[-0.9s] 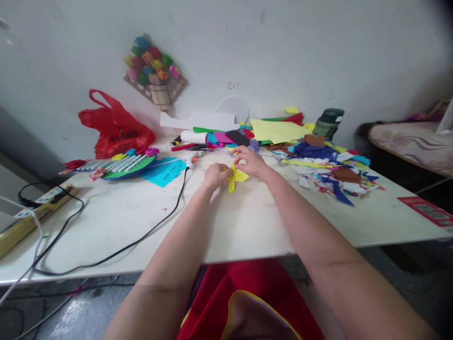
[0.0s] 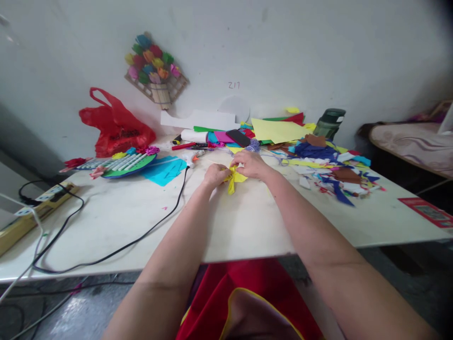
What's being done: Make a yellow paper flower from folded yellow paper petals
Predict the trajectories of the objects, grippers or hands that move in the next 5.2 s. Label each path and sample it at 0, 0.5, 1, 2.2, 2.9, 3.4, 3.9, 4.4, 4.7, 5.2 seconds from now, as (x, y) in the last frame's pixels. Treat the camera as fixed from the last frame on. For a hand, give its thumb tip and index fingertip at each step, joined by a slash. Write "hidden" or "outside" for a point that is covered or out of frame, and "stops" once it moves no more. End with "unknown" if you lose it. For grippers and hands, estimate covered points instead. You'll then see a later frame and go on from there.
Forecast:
yellow paper flower: (234, 177) (234, 176) (233, 177) (230, 168) stops
left hand: (229, 173)/(230, 176) (229, 172)/(229, 176) (228, 173)/(228, 177) (235, 173)/(233, 167) (234, 171)/(233, 169) (233, 173)/(233, 171) (234, 173)/(232, 170) stops

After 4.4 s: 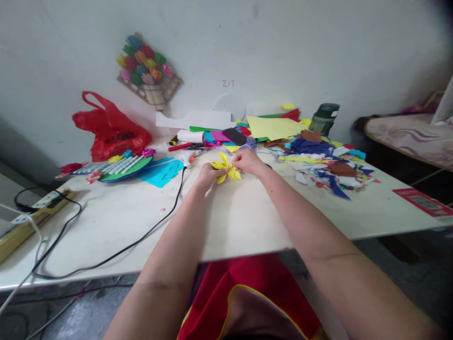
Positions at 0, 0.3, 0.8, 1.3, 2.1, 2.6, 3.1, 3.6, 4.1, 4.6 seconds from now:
yellow paper flower: (226, 168) (227, 168) (225, 168) (225, 168) (219, 178) (218, 182) (219, 182) (218, 179) stops
left hand: (232, 172)/(227, 170) (232, 173)/(227, 172) (230, 170)/(226, 169) (207, 150)/(222, 163) (220, 169)/(219, 173) (219, 171)/(217, 175) (219, 173)/(219, 175) (217, 169)/(216, 172) stops
right hand: (234, 166)/(231, 166) (233, 167)/(231, 165) (232, 167)/(230, 166) (233, 164)/(229, 165) (226, 170)/(218, 173) (225, 174)/(218, 178) (225, 174)/(217, 177) (224, 172)/(216, 176) stops

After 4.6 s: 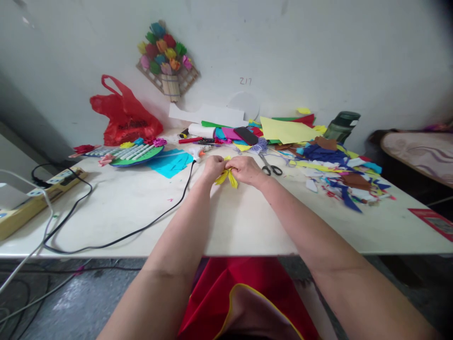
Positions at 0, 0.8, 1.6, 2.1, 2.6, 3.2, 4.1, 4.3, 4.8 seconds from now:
yellow paper flower: (227, 175) (227, 175) (227, 171) (226, 171) (227, 164) (237, 157) (232, 164) (234, 165) (235, 168)
left hand: (226, 166)/(225, 167) (227, 167)/(223, 168) (228, 160)/(222, 165) (232, 160)/(226, 164) (216, 144)/(225, 157) (234, 161)/(236, 160) (230, 163)/(229, 165) (231, 166)/(230, 167) (232, 169)/(233, 169)
right hand: (235, 168)/(224, 170) (235, 170)/(224, 172) (234, 168)/(225, 171) (234, 168)/(225, 171) (237, 162)/(231, 163) (243, 157)/(241, 155) (242, 151)/(241, 158) (243, 152)/(243, 158) (242, 157)/(241, 155)

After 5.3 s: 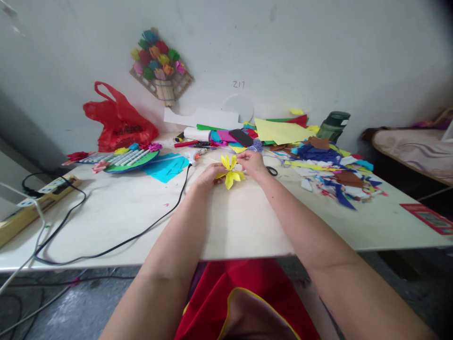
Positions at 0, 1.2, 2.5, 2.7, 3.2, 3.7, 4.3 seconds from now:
right hand: (237, 160)/(236, 159) (235, 162)/(233, 161) (237, 167)/(230, 168) (236, 165)/(232, 169) (235, 167)/(230, 169) stops

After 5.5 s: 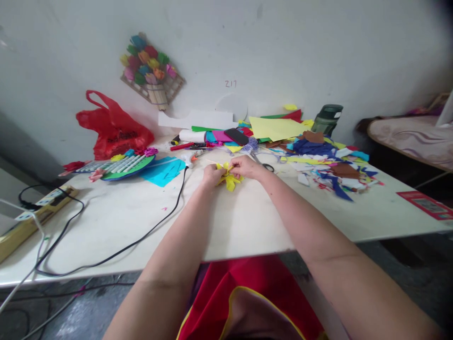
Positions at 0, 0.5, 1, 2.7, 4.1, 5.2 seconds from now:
yellow paper flower: (229, 175) (230, 175) (230, 175) (224, 170) (221, 165) (220, 165)

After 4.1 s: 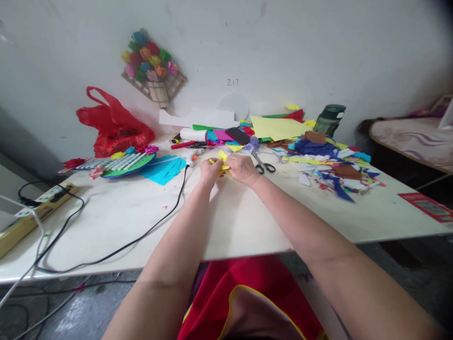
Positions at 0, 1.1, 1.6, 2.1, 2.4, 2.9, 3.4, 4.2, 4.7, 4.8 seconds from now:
yellow paper flower: (222, 164) (221, 164) (223, 162) (221, 164) (225, 163) (227, 167) (226, 168) (228, 167) (230, 170) (230, 170)
left hand: (225, 161)/(223, 164) (223, 165)/(220, 167) (223, 164)/(223, 165) (225, 163)/(221, 166) (224, 156)/(225, 164) (227, 173)/(228, 167) (224, 169)/(225, 165) (227, 168)/(226, 168) (228, 170)/(230, 169) (228, 171)/(231, 170)
right hand: (229, 166)/(226, 167) (226, 168)/(225, 170) (228, 165)/(226, 166) (226, 167)/(225, 169) (229, 162)/(230, 164) (230, 164)/(231, 166) (231, 162)/(232, 167) (233, 161)/(233, 165) (233, 155)/(233, 158) (233, 157)/(233, 158)

